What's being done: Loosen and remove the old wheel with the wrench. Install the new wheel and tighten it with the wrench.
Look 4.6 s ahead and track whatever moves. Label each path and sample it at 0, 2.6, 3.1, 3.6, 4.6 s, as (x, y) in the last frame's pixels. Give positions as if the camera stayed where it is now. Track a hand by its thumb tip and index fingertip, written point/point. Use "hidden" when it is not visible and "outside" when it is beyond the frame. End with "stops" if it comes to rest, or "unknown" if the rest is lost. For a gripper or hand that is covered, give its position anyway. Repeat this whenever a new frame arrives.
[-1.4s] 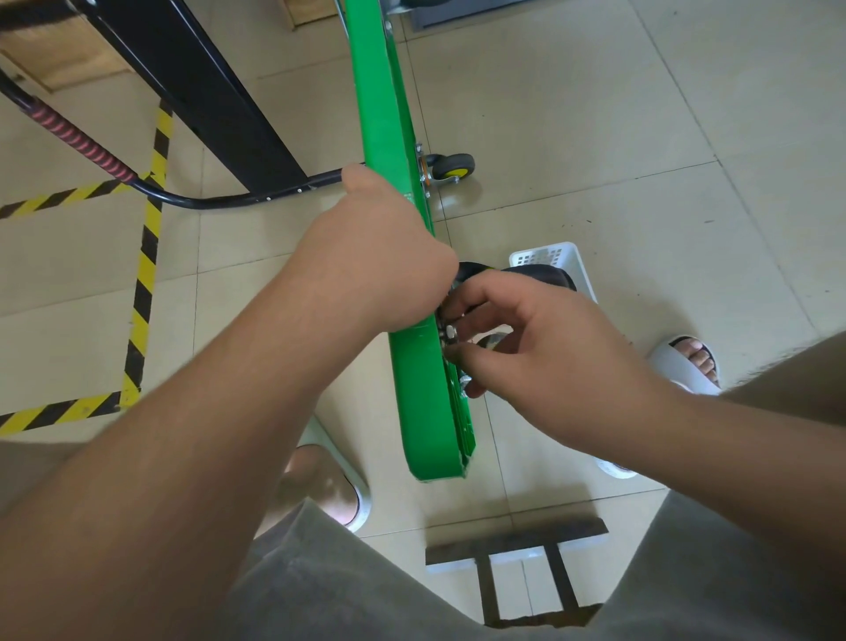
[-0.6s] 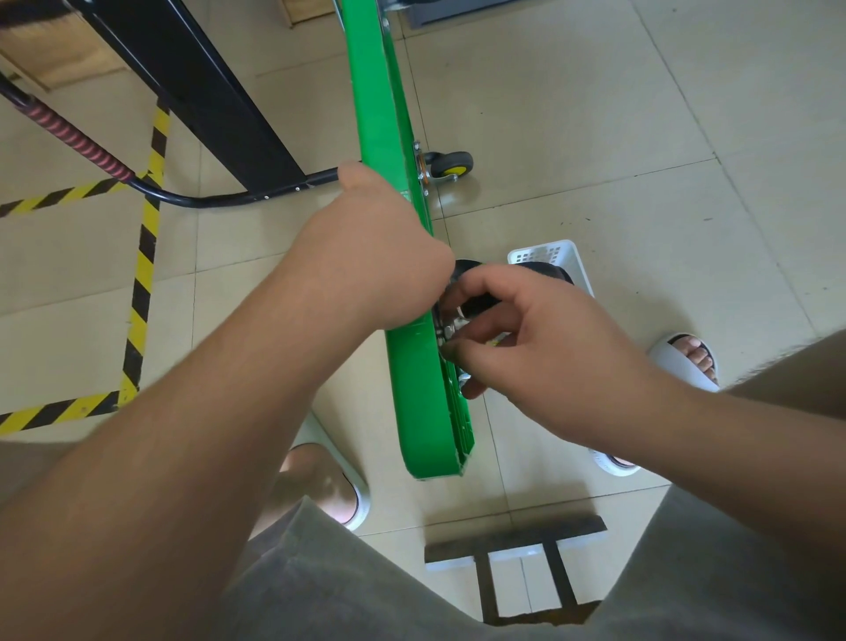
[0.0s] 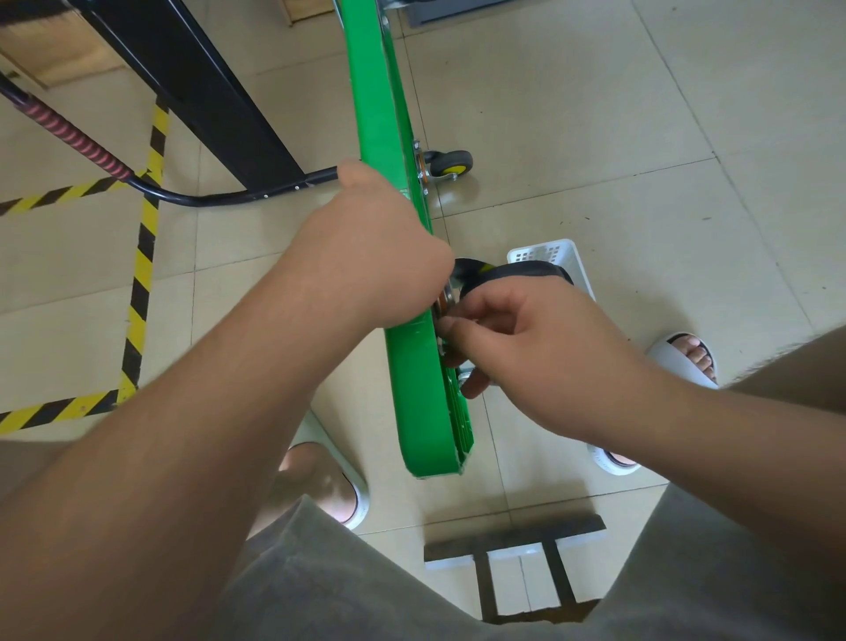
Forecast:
black and yellow swivel caster wheel: (513, 276) hidden hidden (503, 286) (480, 290)

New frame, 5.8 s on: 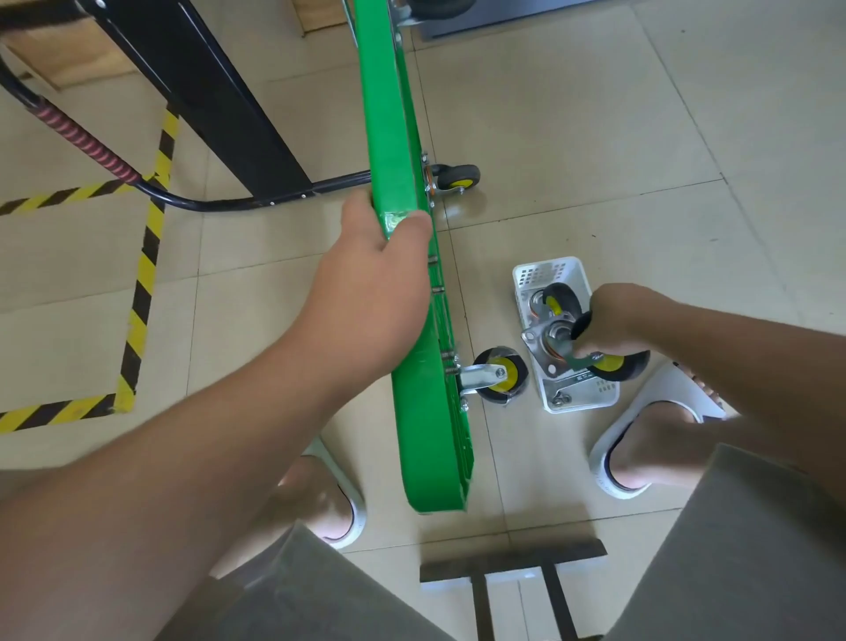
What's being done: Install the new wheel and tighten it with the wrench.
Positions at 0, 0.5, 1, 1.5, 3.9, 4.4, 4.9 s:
black and yellow swivel caster wheel: (595, 349) (593, 361) (585, 359) (578, 351) (578, 362) stops
black and yellow swivel caster wheel: (555, 303) (555, 303) (555, 303) (555, 303) (542, 296) (536, 294) (563, 286)
right hand: (576, 353)/(601, 339) (579, 356)/(601, 350) (567, 348)/(587, 343) (558, 337)/(588, 337) (538, 308)/(557, 290) (547, 297)/(554, 291) (559, 293)/(576, 283)

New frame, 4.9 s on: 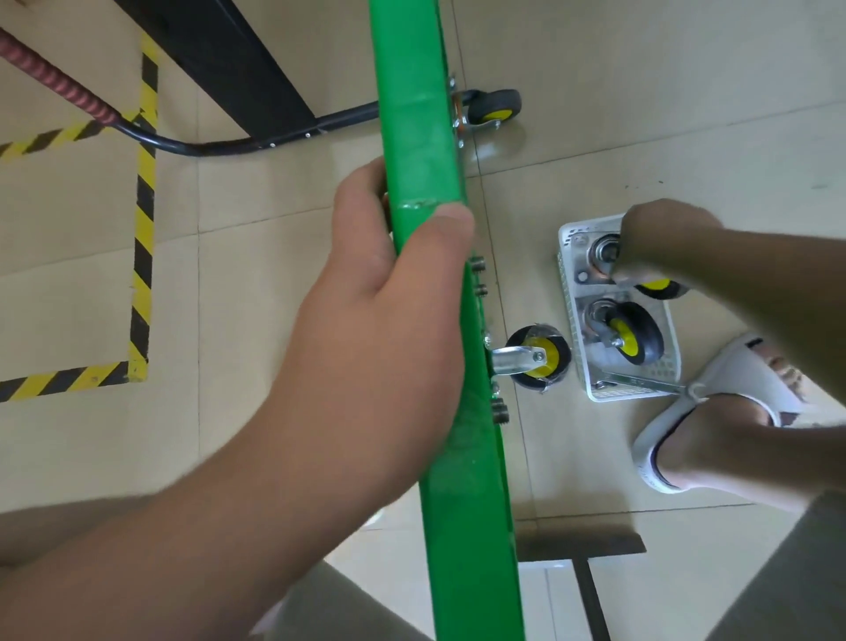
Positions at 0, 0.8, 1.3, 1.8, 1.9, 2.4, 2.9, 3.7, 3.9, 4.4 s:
black and yellow swivel caster wheel: (632, 264) (668, 261) (599, 338) (565, 336) (562, 334) (546, 333) (550, 349) (553, 357) (556, 361) (558, 353)
green platform trolley: (428, 202) (429, 197) (434, 199) (442, 194) (443, 195) (437, 194) (439, 195) (452, 206) (454, 209) (459, 202)
left hand: (452, 179)/(467, 169) (459, 197)/(460, 158) (458, 194)/(464, 155) (450, 196)/(460, 153) (452, 195)/(458, 153) (449, 192)/(461, 160) (451, 189)/(459, 165) (492, 221)/(443, 198) (507, 299)/(455, 222) (490, 315)/(422, 230)
right hand: (619, 266)/(643, 254) (698, 300)/(690, 219) (622, 370)/(570, 283) (579, 357)/(541, 284) (573, 355)/(537, 279) (564, 360)/(518, 279) (564, 390)/(511, 300) (547, 410)/(524, 329) (535, 400)/(531, 338) (534, 393)/(530, 332)

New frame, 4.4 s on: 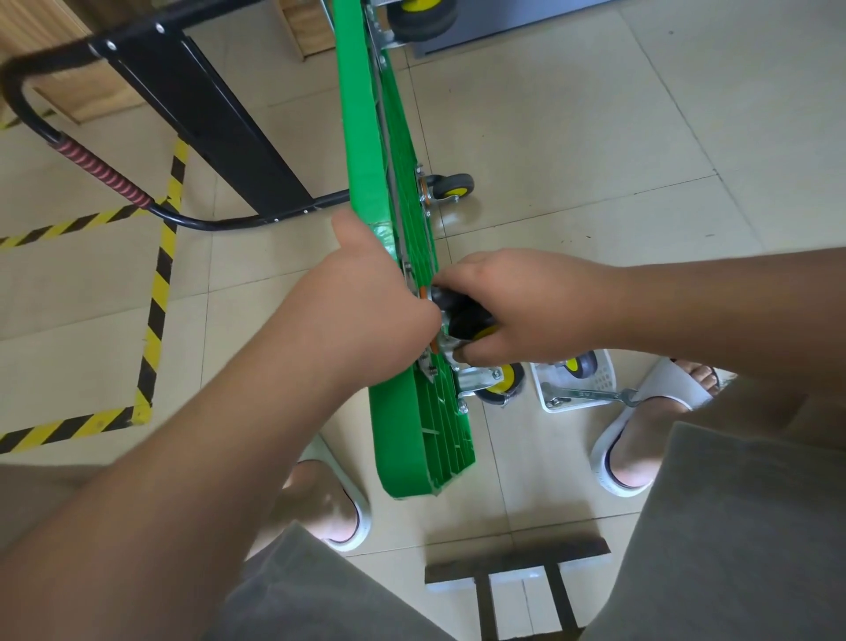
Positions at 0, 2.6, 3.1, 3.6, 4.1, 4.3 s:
black and yellow swivel caster wheel: (464, 319) hidden hidden (485, 313) stops
small silver nut: hidden hidden hidden hidden (512, 256) (480, 241)

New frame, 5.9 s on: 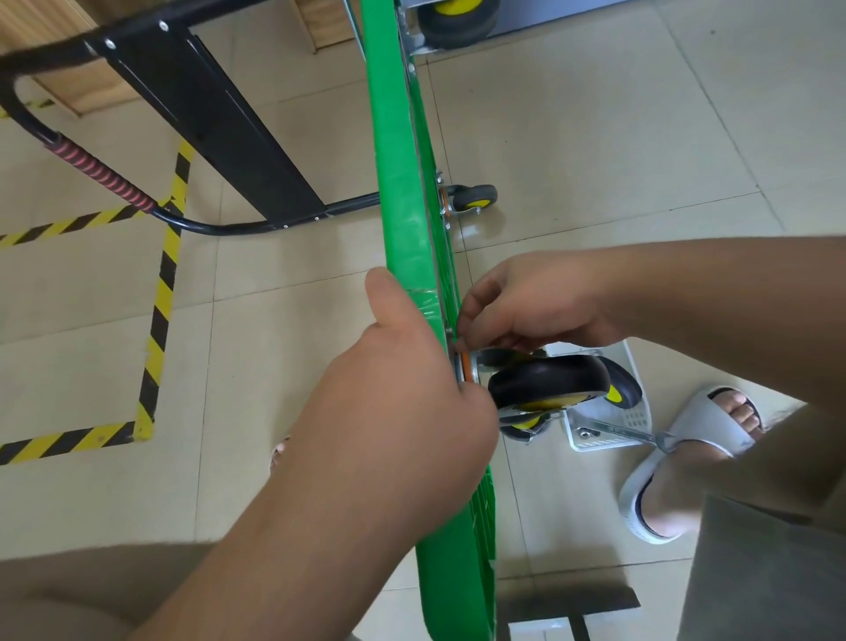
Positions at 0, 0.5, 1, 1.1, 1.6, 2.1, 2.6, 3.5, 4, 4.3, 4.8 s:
right hand: (467, 356)/(462, 348) (470, 351)/(463, 353) (457, 336)/(468, 354) (461, 343)/(463, 352) (458, 338)/(461, 353) (454, 328)/(466, 350) (455, 347)/(475, 361) (453, 338)/(474, 364) (454, 336)/(483, 355) (458, 354)/(470, 366) (454, 331)/(461, 353)

